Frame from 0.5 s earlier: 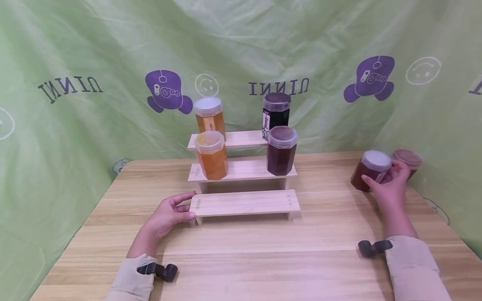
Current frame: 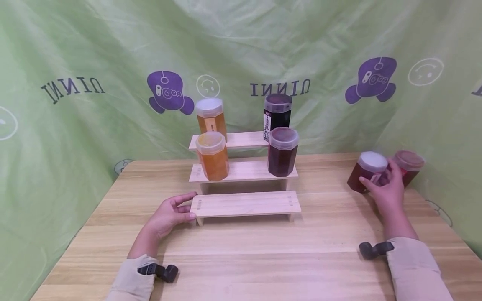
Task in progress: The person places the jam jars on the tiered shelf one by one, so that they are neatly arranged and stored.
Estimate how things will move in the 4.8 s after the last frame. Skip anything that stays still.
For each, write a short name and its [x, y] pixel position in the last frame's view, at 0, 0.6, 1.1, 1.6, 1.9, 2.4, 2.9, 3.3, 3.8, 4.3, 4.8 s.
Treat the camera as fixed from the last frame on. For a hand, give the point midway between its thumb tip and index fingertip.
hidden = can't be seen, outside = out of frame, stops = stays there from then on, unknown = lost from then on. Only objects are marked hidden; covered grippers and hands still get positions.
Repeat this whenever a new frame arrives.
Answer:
dark red jam jar with white lid: [367, 172] [362, 174] [357, 172] [351, 172] [345, 171] [337, 171] [329, 173] [323, 175] [311, 180] [298, 184] [278, 185]
right hand: [378, 168] [372, 168] [367, 167] [361, 165] [355, 164] [347, 165] [339, 166] [333, 169] [320, 174] [307, 180] [286, 180]

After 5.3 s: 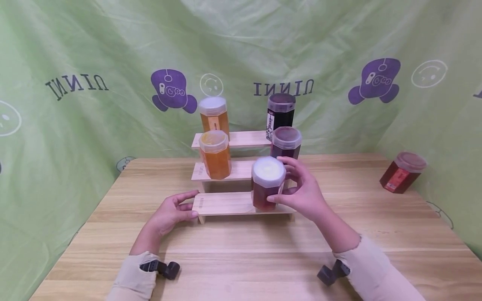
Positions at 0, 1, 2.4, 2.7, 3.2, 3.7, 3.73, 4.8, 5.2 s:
dark red jam jar with white lid: [267, 183] [252, 187] [225, 191] [220, 190] [214, 190] stops
right hand: [274, 179] [257, 182] [228, 186] [224, 185] [217, 186] [218, 185] [219, 186] [244, 194] [254, 196]

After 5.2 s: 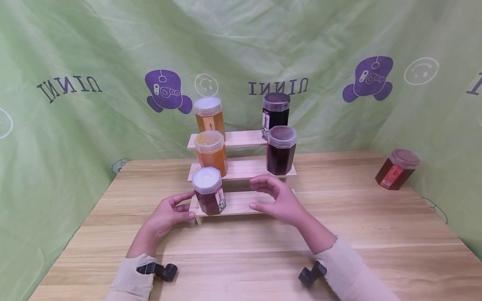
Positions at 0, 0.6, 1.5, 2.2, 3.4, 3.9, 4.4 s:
right hand: [251, 195] [269, 193] [298, 186] [317, 177] [353, 166] [364, 167] [378, 169]

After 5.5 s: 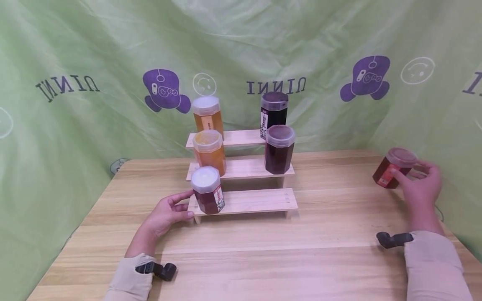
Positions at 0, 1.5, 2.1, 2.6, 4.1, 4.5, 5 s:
red jam jar with pinkish lid and red label: [395, 168] [389, 171] [380, 172] [369, 171] [346, 173] [340, 174] [327, 178]
right hand: [406, 165] [400, 161] [391, 162] [380, 160] [355, 165] [349, 167] [335, 171]

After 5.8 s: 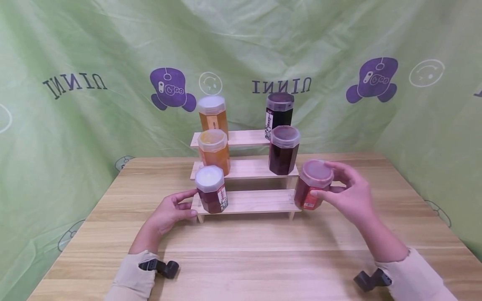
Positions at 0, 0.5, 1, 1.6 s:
red jam jar with pinkish lid and red label: [313, 185] [301, 187] [292, 187] [289, 185]
right hand: [321, 179] [308, 181] [298, 180] [295, 178]

